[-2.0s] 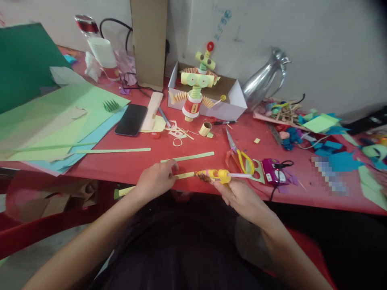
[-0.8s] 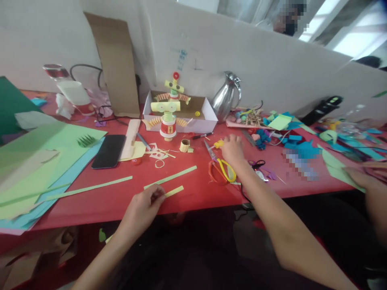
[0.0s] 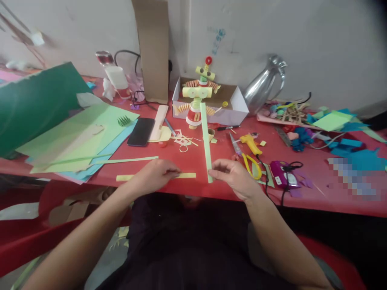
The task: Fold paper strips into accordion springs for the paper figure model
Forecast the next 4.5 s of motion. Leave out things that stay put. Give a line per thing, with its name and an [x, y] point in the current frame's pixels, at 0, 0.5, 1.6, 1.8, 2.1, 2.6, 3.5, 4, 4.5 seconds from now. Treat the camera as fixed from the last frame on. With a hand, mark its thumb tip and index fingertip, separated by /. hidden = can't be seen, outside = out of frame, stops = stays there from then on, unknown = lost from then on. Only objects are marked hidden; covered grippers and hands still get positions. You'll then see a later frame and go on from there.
yellow paper strip: [156, 176] [156, 180] [154, 179] [154, 178] [157, 172] [153, 173] [157, 164] [159, 152] [159, 147]
light green paper strip: [206, 143] [192, 149] [192, 147] [193, 146] [198, 146] [198, 146] [204, 154] stops
left hand: [176, 173]/[181, 176] [175, 177]/[182, 179] [175, 176]/[181, 179] [176, 174]/[182, 173] [186, 189]/[184, 186] [186, 179]/[184, 177] [186, 183]/[182, 176] [183, 179]/[180, 175] [184, 179]/[183, 175]
right hand: [208, 173]/[210, 173] [190, 175]/[193, 176] [189, 172]/[192, 174] [190, 171]/[192, 173] [192, 170]/[194, 173] [190, 170]/[193, 173] [188, 179]/[187, 183] [185, 178]/[185, 180] [186, 176]/[187, 180]

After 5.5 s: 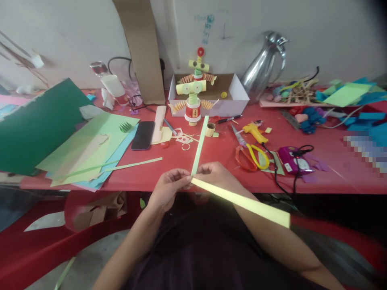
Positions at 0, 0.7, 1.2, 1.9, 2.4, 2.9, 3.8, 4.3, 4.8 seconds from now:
yellow paper strip: [237, 199] [223, 154] [223, 152] [220, 148] [213, 151] [213, 148] [150, 125] [165, 123] [179, 158]
light green paper strip: [200, 145] [173, 140] [166, 141] [168, 141] [225, 201] [216, 204] [200, 151] [207, 141] [207, 140]
left hand: [193, 177]/[189, 175] [192, 172]/[190, 171] [192, 170]/[192, 170] [193, 173]/[190, 170] [188, 174]/[189, 171] [190, 176]/[187, 172] [164, 154]/[162, 154] [174, 152]/[172, 150] [174, 153]/[174, 151]
right hand: [191, 175]/[195, 180] [194, 171]/[193, 169] [194, 171]/[193, 170] [195, 169]/[197, 172] [192, 171]/[194, 175] [190, 176]/[189, 173] [166, 156]/[168, 156] [177, 151]/[179, 151] [178, 151]/[180, 150]

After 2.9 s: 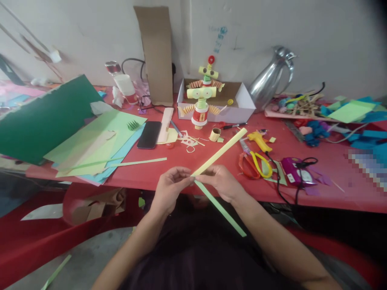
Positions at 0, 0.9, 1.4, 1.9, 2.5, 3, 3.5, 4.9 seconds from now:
yellow paper strip: [220, 152] [160, 125] [175, 125] [185, 160] [194, 177] [201, 177] [201, 163] [218, 146]
light green paper strip: [220, 208] [206, 154] [214, 145] [213, 145] [205, 138] [205, 138] [163, 120] [185, 125]
left hand: [195, 178]/[192, 174] [171, 154]/[169, 154] [181, 153]/[179, 152] [181, 154]/[180, 152] [179, 153]/[176, 149] [182, 155]/[181, 154] [178, 148]/[174, 149] [189, 150]/[188, 149]
right hand: [195, 178]/[194, 175] [173, 157]/[175, 157] [183, 153]/[186, 153] [185, 153]/[186, 151] [182, 153]/[182, 151] [182, 156]/[183, 157] [192, 155]/[189, 145] [192, 150]/[193, 151]

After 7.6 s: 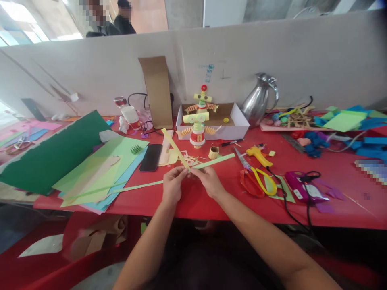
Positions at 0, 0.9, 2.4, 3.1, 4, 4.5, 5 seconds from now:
yellow paper strip: [175, 148] [182, 149] [208, 183] [216, 167] [212, 162] [214, 163] [213, 159]
light green paper strip: [213, 162] [214, 162] [181, 146] [182, 145] [179, 146] [176, 150] [180, 148]
right hand: [191, 169]/[189, 171] [193, 170]/[193, 169] [187, 176]/[187, 165] [192, 168]/[191, 166] stops

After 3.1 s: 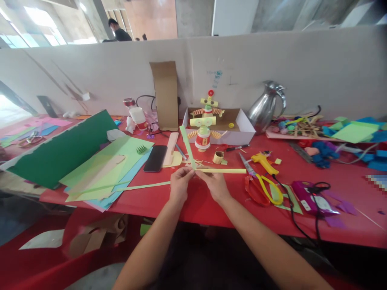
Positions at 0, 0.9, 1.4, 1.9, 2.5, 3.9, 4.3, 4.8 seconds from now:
yellow paper strip: [221, 171] [217, 166] [219, 167] [218, 163] [218, 161] [215, 160] [191, 147] [185, 150]
light green paper strip: [188, 147] [185, 148] [182, 152] [186, 150] [204, 174] [207, 201] [219, 174] [218, 165]

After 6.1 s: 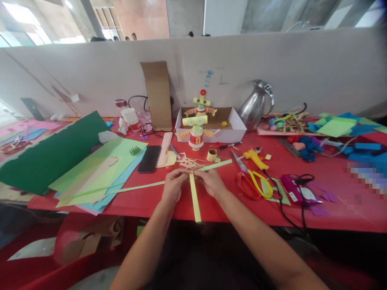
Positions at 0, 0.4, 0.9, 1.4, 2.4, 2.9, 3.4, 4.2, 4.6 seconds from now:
yellow paper strip: [195, 197] [199, 198] [204, 193] [212, 184] [210, 174] [209, 169] [214, 163] stops
light green paper strip: [214, 166] [214, 165] [205, 160] [207, 158] [206, 158] [178, 149] [183, 149] [180, 153] [181, 156]
left hand: [190, 173]/[190, 172] [192, 174]/[191, 171] [190, 173]/[188, 168] [194, 170]/[193, 171] [199, 174]/[197, 172] [190, 166]/[187, 167] [193, 168]/[190, 168] stops
right hand: [193, 172]/[194, 170] [193, 172]/[194, 170] [188, 176]/[188, 173] [195, 173]/[192, 172] [197, 174]/[196, 175] [193, 186]/[197, 191] [194, 167]/[192, 167] [194, 167]/[192, 167] [194, 167]/[193, 170]

